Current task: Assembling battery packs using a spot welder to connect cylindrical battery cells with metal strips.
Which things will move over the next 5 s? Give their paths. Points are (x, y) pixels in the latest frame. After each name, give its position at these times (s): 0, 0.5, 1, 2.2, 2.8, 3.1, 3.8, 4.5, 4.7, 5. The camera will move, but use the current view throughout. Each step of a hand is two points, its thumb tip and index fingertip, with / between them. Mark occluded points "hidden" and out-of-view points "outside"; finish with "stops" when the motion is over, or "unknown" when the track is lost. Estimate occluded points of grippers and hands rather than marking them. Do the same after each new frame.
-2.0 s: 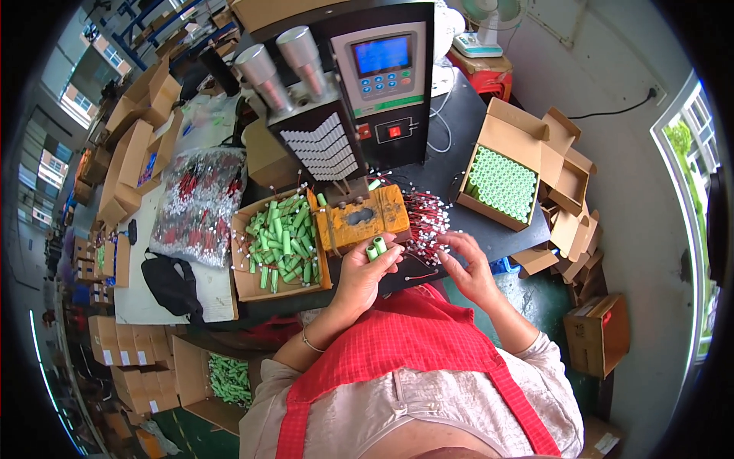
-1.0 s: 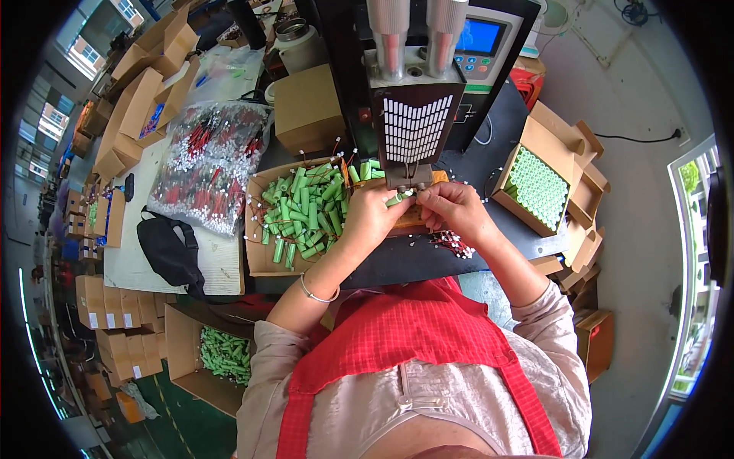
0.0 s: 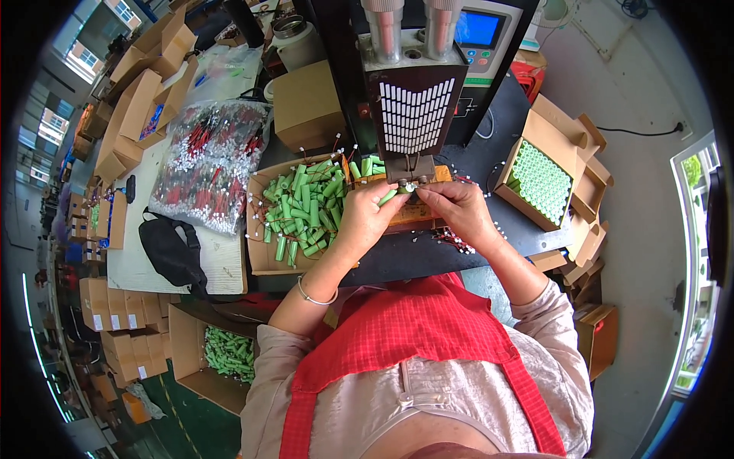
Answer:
small bunch of green battery cells: (392, 195) (378, 191) (304, 200) (405, 188) (398, 196) (394, 202) (404, 188) (310, 187) hidden hidden
red wire lead with white connector: hidden hidden (490, 175) (422, 196) (433, 226) (430, 226) (417, 193) hidden hidden hidden
left hand: (405, 199)/(404, 183) (386, 192)/(388, 179) (314, 203)/(307, 176) (409, 196)/(407, 184) (404, 200)/(400, 189) (404, 214)/(403, 192) (404, 198)/(404, 184) (324, 188)/(315, 164) (312, 198)/(300, 176) (353, 227)/(351, 212)
right hand: (424, 194)/(421, 191) (437, 188)/(436, 179) (494, 194)/(494, 199) (424, 194)/(425, 203) (445, 198)/(424, 217) (438, 225)/(429, 227) (421, 192)/(419, 201) (493, 182)/(490, 170) (516, 184)/(515, 168) (513, 183)/(515, 170)

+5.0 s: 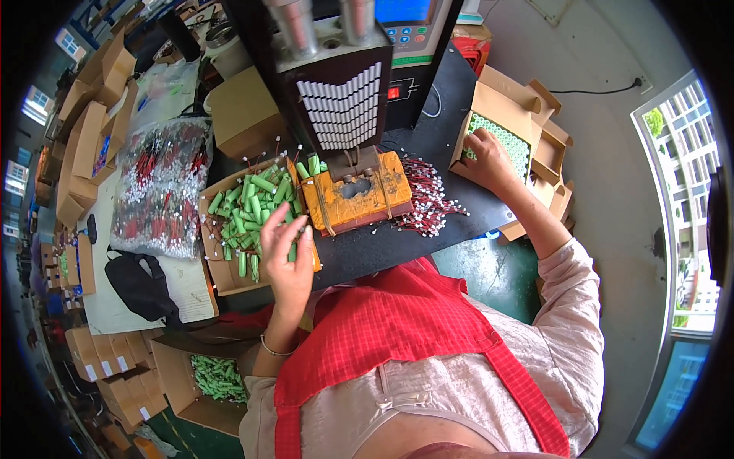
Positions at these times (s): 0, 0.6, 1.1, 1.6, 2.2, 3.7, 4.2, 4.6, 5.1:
handful of green battery cells: hidden (474, 143) (466, 193) (449, 217) (438, 226) (349, 207) (349, 191) (345, 198) (318, 203)
red wire lead with white connector: hidden hidden hidden hidden hidden (390, 208) (375, 181) (392, 207) (386, 217)
left hand: (308, 232)/(303, 217) (396, 255)/(402, 247) (468, 164)/(478, 171) (466, 206)/(463, 204) (452, 227)/(453, 214) (371, 209)/(361, 193) (358, 191)/(353, 177) (356, 194)/(347, 184) (345, 208)/(339, 187)
right hand: (469, 160)/(469, 146) (469, 147)/(469, 138) (473, 209)/(467, 194) (469, 153)/(471, 147) (449, 186)/(450, 177) (395, 197)/(393, 202) (373, 174)/(373, 186) (393, 181)/(375, 201) (395, 208)/(388, 219)

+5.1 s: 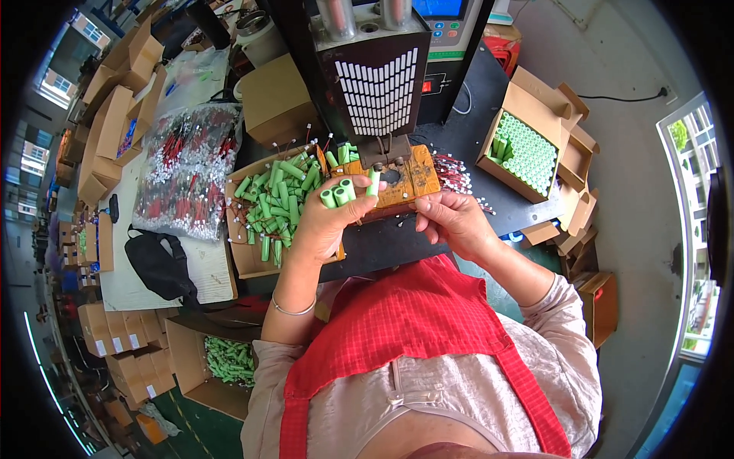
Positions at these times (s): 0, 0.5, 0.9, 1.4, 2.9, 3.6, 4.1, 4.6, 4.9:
handful of green battery cells: (346, 192) (371, 184) (374, 185) (250, 200) (400, 215) (375, 182) (364, 190) (371, 183) (371, 181)
red wire lead with white connector: (413, 210) (403, 185) (400, 180) hidden hidden hidden hidden hidden hidden
red wire lead with white connector: hidden hidden hidden hidden (441, 168) (401, 175) (418, 195) (400, 179) (398, 175)
left hand: (373, 198)/(368, 177) (385, 185)/(376, 172) (386, 181)/(381, 167) (270, 198)/(261, 178) (422, 218)/(422, 202) (385, 184)/(381, 170) (382, 191)/(375, 178) (384, 186)/(379, 174) (385, 183)/(380, 172)
right hand: (423, 201)/(415, 212) (408, 181)/(401, 185) (403, 179)/(398, 187) (457, 152)/(452, 147) (444, 168)/(430, 170) (399, 171)/(404, 186) (424, 190)/(415, 191) (404, 174)/(404, 188) (401, 170)/(400, 185)

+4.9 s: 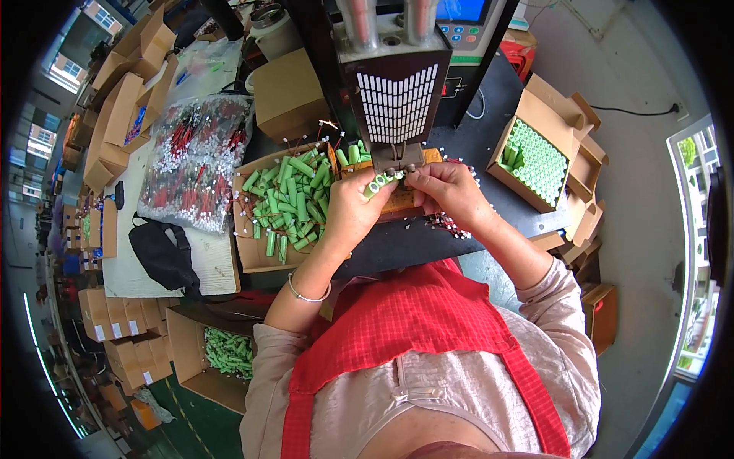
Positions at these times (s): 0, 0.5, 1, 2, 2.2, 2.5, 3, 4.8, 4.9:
handful of green battery cells: (381, 182) (264, 192) (352, 206) (382, 187) (388, 184) (388, 180) (372, 195) (371, 206) (387, 203)
red wire lead with white connector: hidden hidden (492, 146) (420, 193) (415, 185) (413, 176) (427, 212) hidden hidden
left hand: (395, 186)/(390, 174) (284, 185)/(280, 171) (371, 207)/(372, 188) (400, 190)/(392, 174) (400, 186)/(394, 175) (400, 182)/(394, 171) (394, 202)/(389, 181) (385, 212)/(386, 193) (405, 208)/(406, 191)
right hand: (412, 173)/(410, 189) (480, 172)/(475, 166) (506, 162)/(503, 153) (421, 186)/(421, 195) (418, 180)/(417, 191) (416, 172)/(414, 186) (436, 201)/(426, 212) (488, 174)/(488, 163) (495, 176)/(496, 164)

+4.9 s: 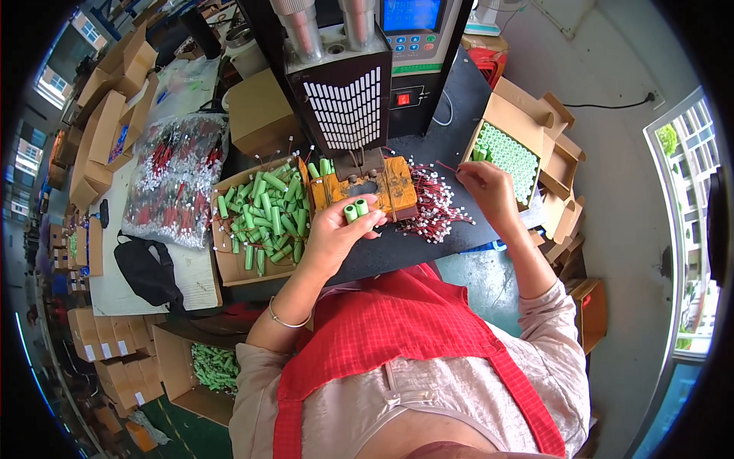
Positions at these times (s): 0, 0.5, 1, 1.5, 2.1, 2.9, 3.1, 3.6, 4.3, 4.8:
handful of green battery cells: (356, 211) (365, 206) (357, 192) (348, 196) (352, 190) (271, 203) (309, 206) (372, 195) (341, 206) (313, 269)
red wire lead with white connector: (450, 168) (409, 220) (388, 197) (394, 205) (376, 190) hidden hidden hidden hidden hidden
red wire lead with white connector: hidden hidden hidden hidden hidden hidden hidden (442, 212) (397, 222) hidden
left hand: (373, 215)/(374, 198) (385, 209)/(383, 193) (369, 196)/(363, 181) (362, 201)/(357, 190) (364, 194)/(359, 181) (280, 203)/(276, 188) (322, 208)/(321, 191) (383, 201)/(382, 178) (357, 210)/(350, 193) (327, 276)/(323, 259)
right hand: (463, 178)/(464, 166) (420, 226)/(418, 214) (386, 188)/(388, 195) (399, 201)/(396, 205) (381, 186)/(381, 197) (438, 182)/(440, 180) (451, 175)/(453, 175) (455, 204)/(450, 208) (404, 214)/(400, 214) (385, 292)/(376, 287)

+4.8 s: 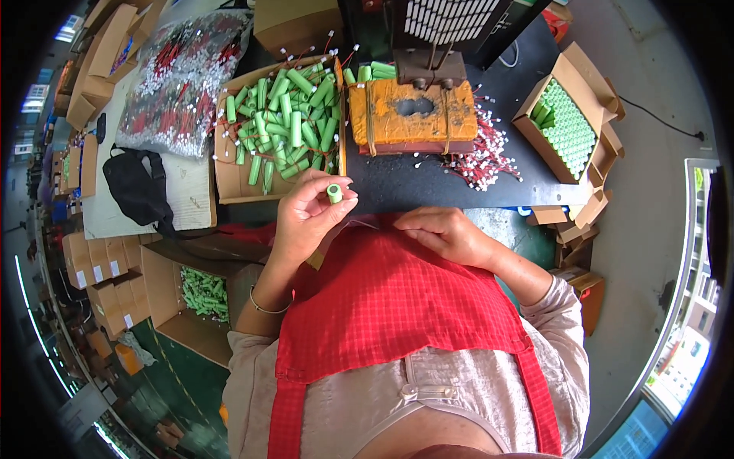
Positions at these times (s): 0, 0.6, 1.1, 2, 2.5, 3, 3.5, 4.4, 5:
handful of green battery cells: (334, 193) (331, 209) (398, 174) (417, 100) (404, 116) (407, 115) (414, 103) hidden hidden
red wire lead with white connector: hidden hidden (436, 173) (441, 113) (458, 134) (439, 145) (437, 111) hidden hidden
left hand: (349, 203)/(348, 182) (345, 218)/(343, 194) (412, 191)/(414, 165) (417, 113)/(419, 94) (413, 127)/(411, 106) (407, 141)/(407, 118) (409, 114)/(403, 99) (321, 107)/(313, 86) (375, 140)/(377, 126)
right hand: (412, 234)/(403, 226) (363, 239)/(360, 236) (453, 173)/(430, 172) (439, 98)/(434, 107) (473, 129)/(461, 126) (455, 135)/(444, 140) (444, 110)/(440, 114) (539, 108)/(547, 90) (524, 110)/(531, 100)

